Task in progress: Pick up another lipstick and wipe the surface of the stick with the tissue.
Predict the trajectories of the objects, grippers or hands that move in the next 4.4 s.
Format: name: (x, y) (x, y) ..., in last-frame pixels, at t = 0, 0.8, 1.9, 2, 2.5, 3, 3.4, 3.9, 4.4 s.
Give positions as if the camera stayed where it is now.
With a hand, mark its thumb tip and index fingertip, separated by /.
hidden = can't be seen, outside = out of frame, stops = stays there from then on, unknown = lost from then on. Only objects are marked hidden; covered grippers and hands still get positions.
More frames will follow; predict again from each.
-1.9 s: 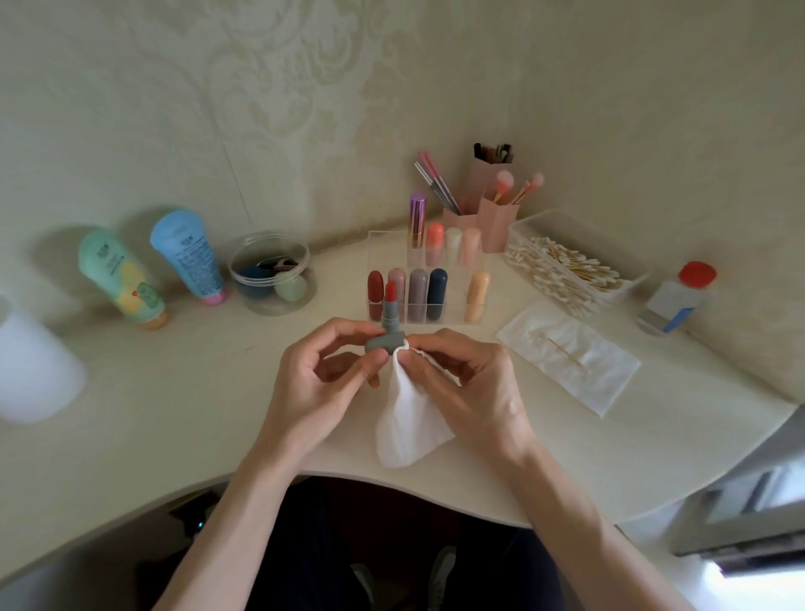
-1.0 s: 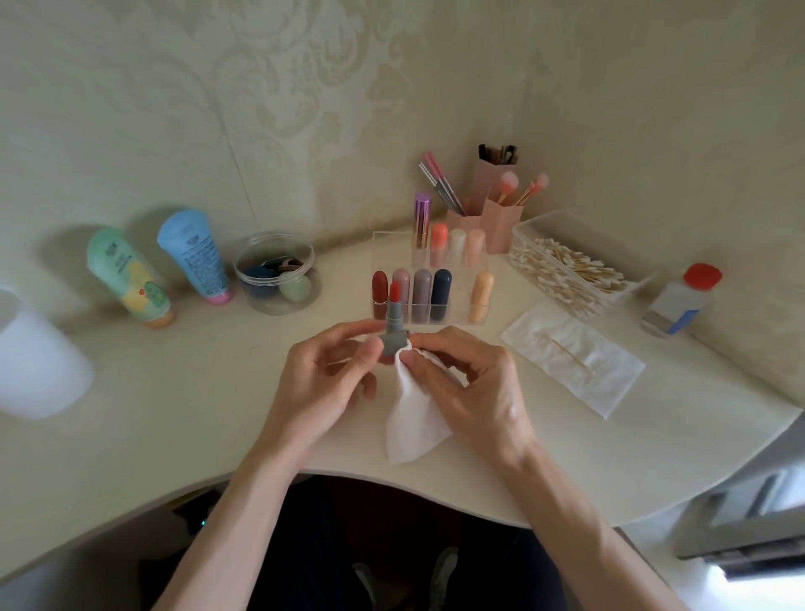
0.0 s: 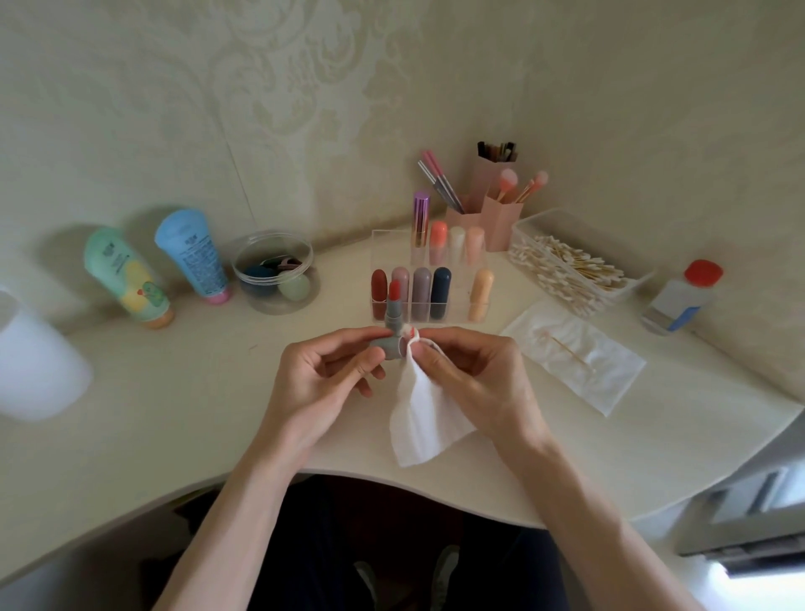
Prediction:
gray-blue lipstick cap: (386, 349) (395, 365) (404, 357) (405, 364) (400, 365) (382, 342) (332, 347) (330, 345) hidden
lipstick-stained white tissue: (424, 408) (427, 425) (434, 419) (432, 421) (447, 415) (455, 409) (466, 405) stops
left hand: (383, 355)/(388, 334) (392, 376)/(392, 350) (385, 338)/(390, 353) (391, 346)/(393, 375) (394, 372)/(398, 350) (374, 349)/(378, 332) (337, 352)/(332, 342) (337, 352)/(335, 328) (365, 338)/(356, 313)
right hand: (420, 351)/(411, 343) (423, 367)/(412, 376) (430, 360)/(426, 362) (434, 359)/(427, 359) (422, 377)/(420, 395) (444, 349)/(433, 351) (451, 348)/(449, 350) (486, 330)/(477, 329) (570, 341)/(575, 329)

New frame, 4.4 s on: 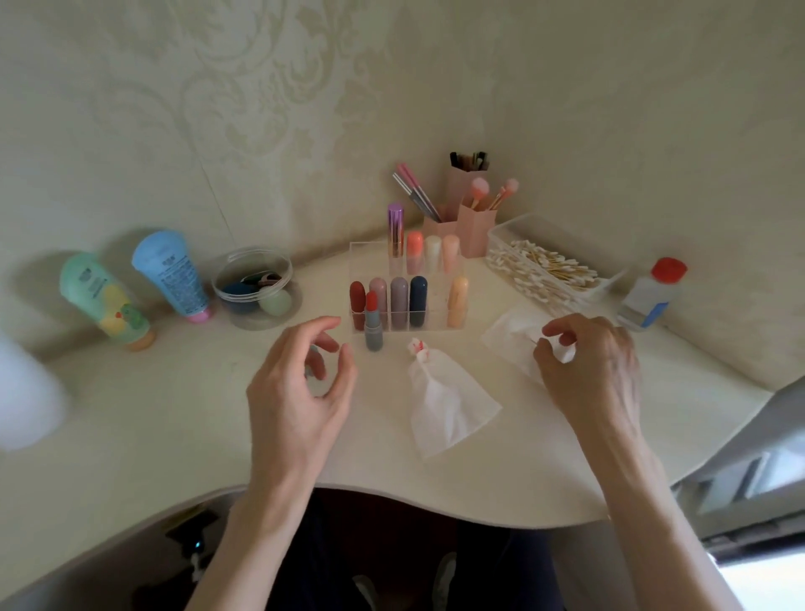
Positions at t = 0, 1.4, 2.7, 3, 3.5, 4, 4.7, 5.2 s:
wooden cotton swab: hidden (416, 328) (402, 343) (400, 346) (401, 345) (400, 349) stops
left hand: (343, 350)/(334, 325) (379, 358)/(388, 349) (376, 365)/(375, 349) (383, 373)/(381, 346) (374, 361)/(372, 340) (375, 367)/(386, 348) (377, 363)/(387, 340) (381, 368)/(379, 344)
right hand: (546, 342)/(551, 330) (419, 330)/(411, 329) (403, 345)/(391, 338) (400, 345)/(390, 337) (403, 343)/(393, 336) (403, 346)/(392, 337) stops

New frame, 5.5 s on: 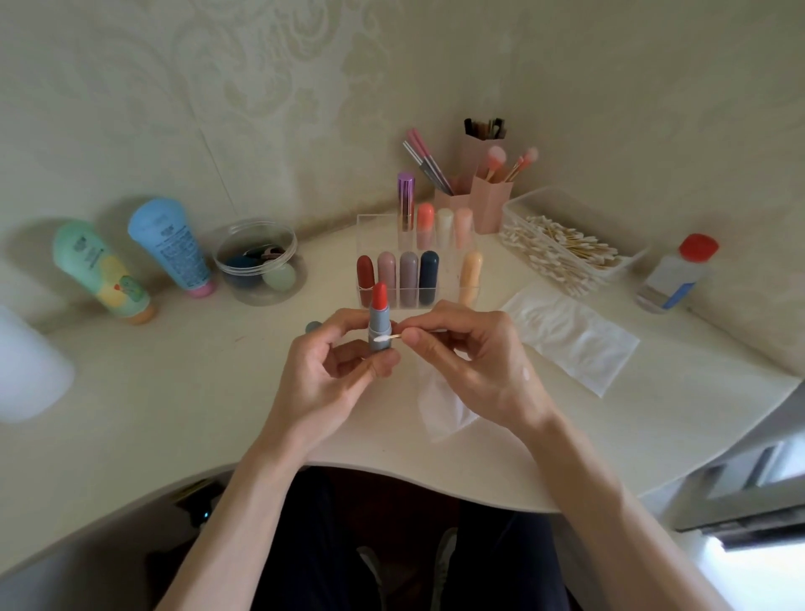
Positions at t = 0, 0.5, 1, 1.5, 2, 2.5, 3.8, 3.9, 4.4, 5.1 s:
wooden cotton swab: (409, 334) (414, 329) (413, 331) (413, 333) (431, 322) (432, 324) stops
left hand: (398, 354)/(392, 323) (401, 355)/(391, 318) (393, 345)/(393, 326) (396, 350)/(396, 320) (388, 350)/(381, 324) (387, 349)/(388, 322) (396, 354)/(382, 337) (394, 353)/(389, 330) (400, 353)/(405, 325) (399, 356)/(394, 336)
right hand: (412, 332)/(401, 324) (417, 327)/(406, 322) (415, 329)/(404, 323) (415, 332)/(404, 326) (430, 328)/(421, 329) (429, 327)/(422, 327) (425, 333)/(417, 334) stops

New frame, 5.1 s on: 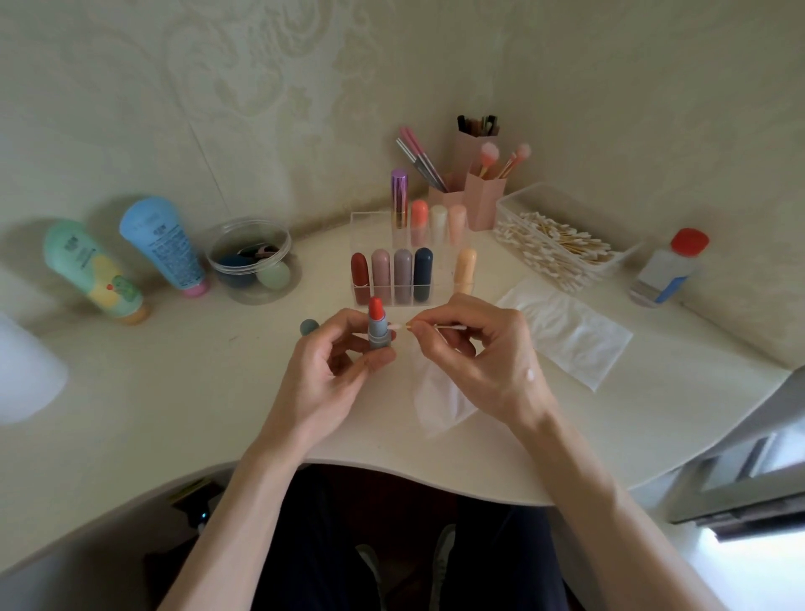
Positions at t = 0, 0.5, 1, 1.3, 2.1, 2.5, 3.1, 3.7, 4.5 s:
gray-blue lipstick cap: (308, 328) hidden hidden hidden hidden hidden (314, 335) (345, 335) (343, 342)
red lipstick in gray-blue tube: (377, 325) (371, 302) (364, 296) (367, 295) stops
wooden cotton swab: (424, 326) (460, 299) (475, 296) (474, 295) (473, 295) (472, 295) (444, 299) (411, 326) (393, 349)
left hand: (393, 353)/(388, 333) (385, 336)/(372, 317) (374, 315)/(362, 304) (379, 308)/(370, 301) (388, 311)/(368, 294) (390, 316)/(369, 294) (334, 340)/(316, 313) (354, 353)/(349, 326) (357, 358)/(347, 329)
right hand: (422, 331)/(415, 332) (455, 300)/(450, 298) (469, 294)/(463, 291) (467, 295)/(461, 293) (466, 294)/(460, 292) (466, 294)/(460, 292) (455, 304)/(434, 292) (424, 329)/(413, 322) (400, 349)/(394, 348)

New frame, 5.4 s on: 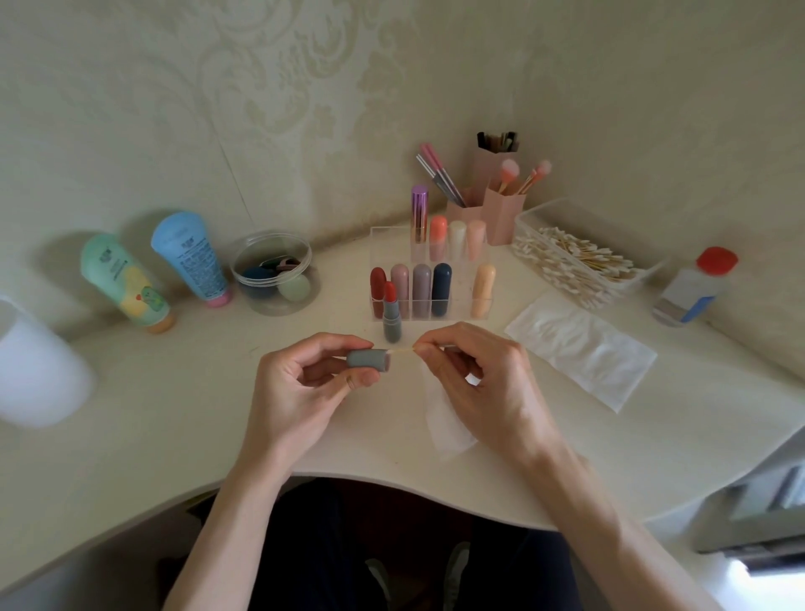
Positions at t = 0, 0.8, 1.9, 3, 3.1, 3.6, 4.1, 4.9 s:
gray-blue lipstick cap: (367, 360) (366, 359) (410, 339) (331, 337) (333, 336) (312, 335) (293, 359) (284, 368)
red lipstick in gray-blue tube: (391, 312) (391, 312) (391, 312) (391, 312) (391, 312) (383, 314) (354, 335) (352, 337)
wooden cotton swab: (419, 348) (417, 363) (607, 345) (561, 345) stops
left hand: (379, 374)/(374, 343) (379, 371)/(369, 344) (424, 350)/(416, 327) (347, 342)/(340, 334) (349, 339)/(340, 331) (336, 336)/(330, 335) (346, 331)/(349, 315) (342, 329)/(336, 318)
right hand: (427, 347)/(422, 351) (419, 362)/(414, 369) (599, 337)/(596, 328) (499, 336)/(491, 323) (453, 333)/(452, 313) (386, 333)/(394, 321) (368, 358)/(367, 339) (356, 355)/(367, 340)

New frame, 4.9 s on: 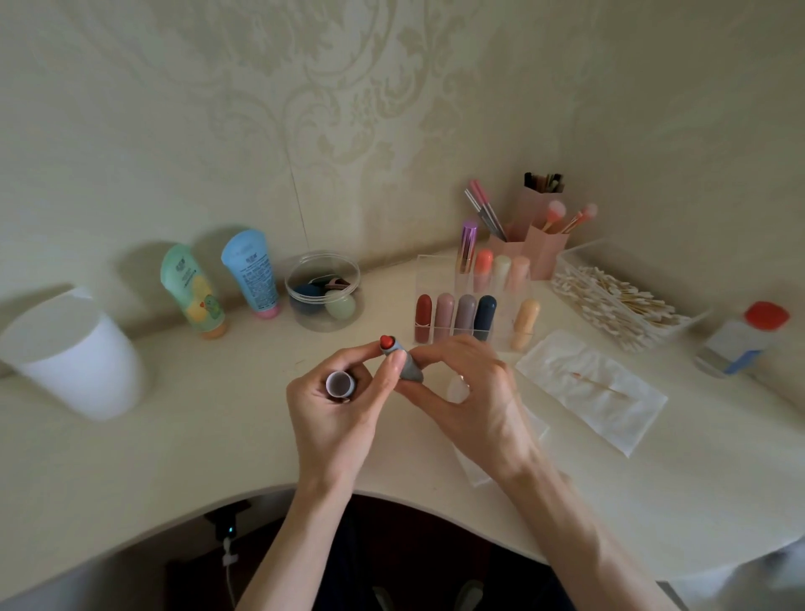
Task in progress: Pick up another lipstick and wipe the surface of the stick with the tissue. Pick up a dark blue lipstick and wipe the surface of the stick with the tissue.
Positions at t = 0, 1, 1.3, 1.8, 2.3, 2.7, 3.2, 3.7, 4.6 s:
gray-blue lipstick cap: (340, 385) (381, 352) (390, 357) (401, 341) (437, 331) (546, 281) (515, 300) (509, 312) (509, 312)
red lipstick in gray-blue tube: (402, 360) (426, 344) (431, 346) (434, 352) (455, 356) (528, 299) (506, 323) (503, 337) (503, 337)
dark blue lipstick: (483, 317) (483, 317) (483, 317) (483, 317) (483, 317) (483, 317) (483, 317) (483, 317) (417, 348)
left hand: (396, 352)/(390, 342) (383, 360)/(380, 313) (401, 365)/(393, 348) (410, 351)/(393, 329) (444, 344)/(433, 310) (384, 325)/(403, 323) (379, 331)/(396, 330) (382, 333)/(398, 331) (406, 337)/(410, 323)
right hand: (402, 378)/(414, 364) (438, 358)/(439, 327) (450, 347)/(445, 325) (432, 359)/(435, 333) (442, 351)/(446, 319) (528, 294)/(539, 278) (511, 306)/(520, 294) (500, 323)/(506, 293) (409, 355)/(409, 322)

